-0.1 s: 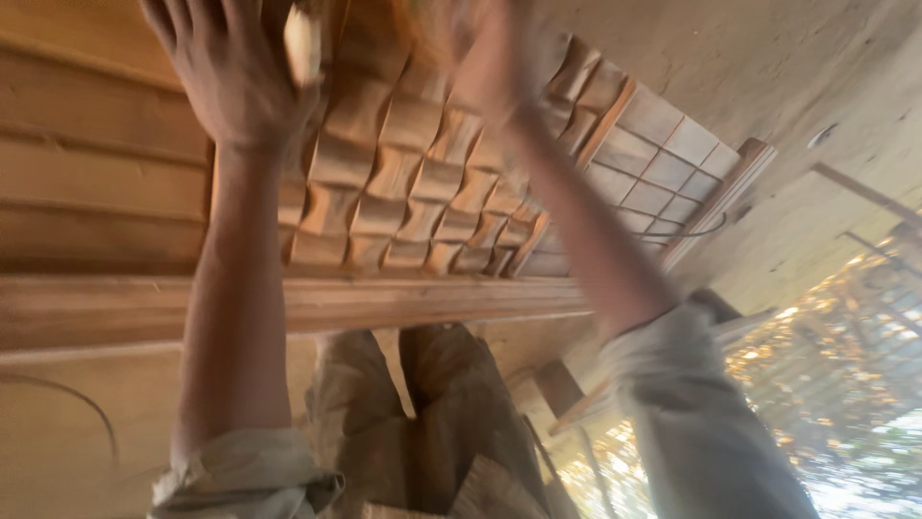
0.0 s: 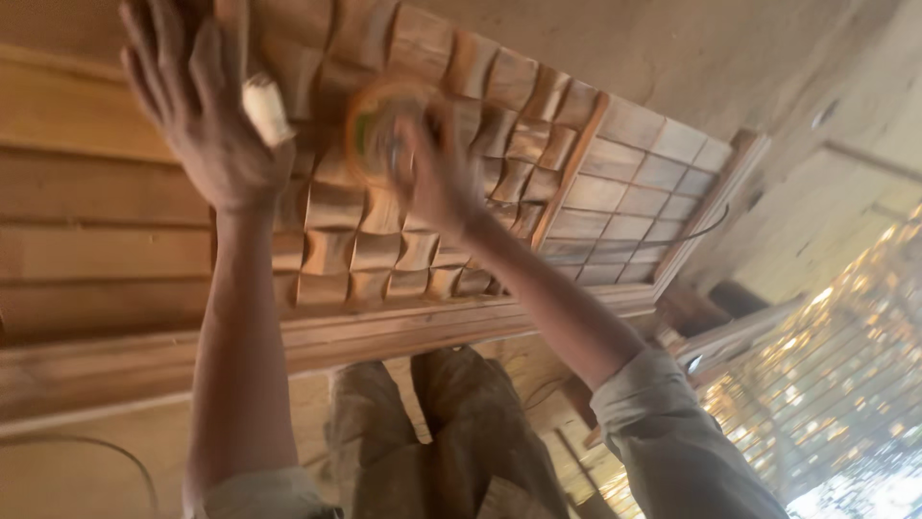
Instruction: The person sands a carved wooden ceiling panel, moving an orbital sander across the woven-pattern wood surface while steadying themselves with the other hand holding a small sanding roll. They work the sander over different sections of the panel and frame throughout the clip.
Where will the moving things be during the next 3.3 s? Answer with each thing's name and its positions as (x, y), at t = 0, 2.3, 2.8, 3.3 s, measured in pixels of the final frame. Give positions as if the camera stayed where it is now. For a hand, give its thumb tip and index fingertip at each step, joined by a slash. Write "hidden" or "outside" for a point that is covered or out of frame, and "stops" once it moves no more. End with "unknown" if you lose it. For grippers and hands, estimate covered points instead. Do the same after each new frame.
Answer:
orbital sander with orange disc: (390, 136) (482, 88) (512, 90) (540, 91)
left hand: (295, 106)/(208, 17) (216, 117)/(134, 43) (269, 85)/(175, 27) (284, 87)/(181, 11)
right hand: (390, 160)/(398, 133) (484, 71)/(499, 56) unknown

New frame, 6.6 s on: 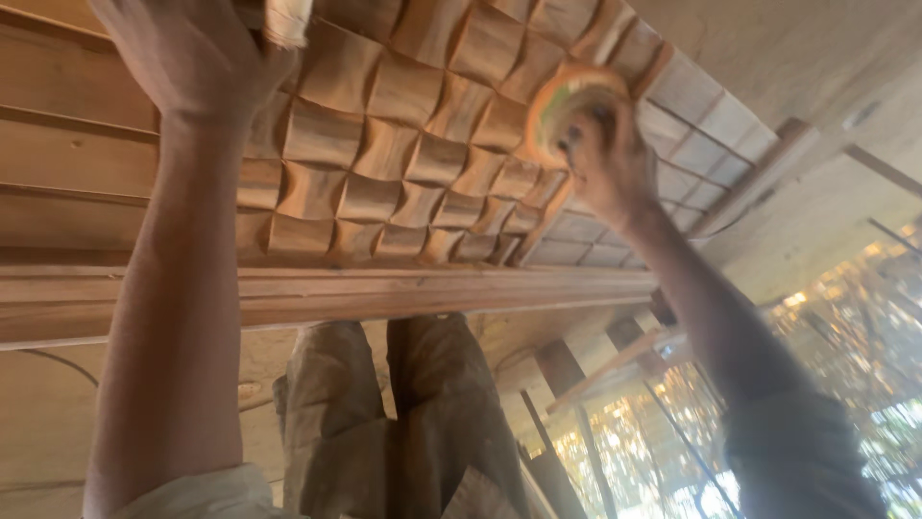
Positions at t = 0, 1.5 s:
orbital sander with orange disc: (576, 115) (534, 82)
left hand: (266, 38)/outside (599, 106)/(554, 69)
right hand: (577, 159)/(584, 119) (441, 121)/(499, 55)

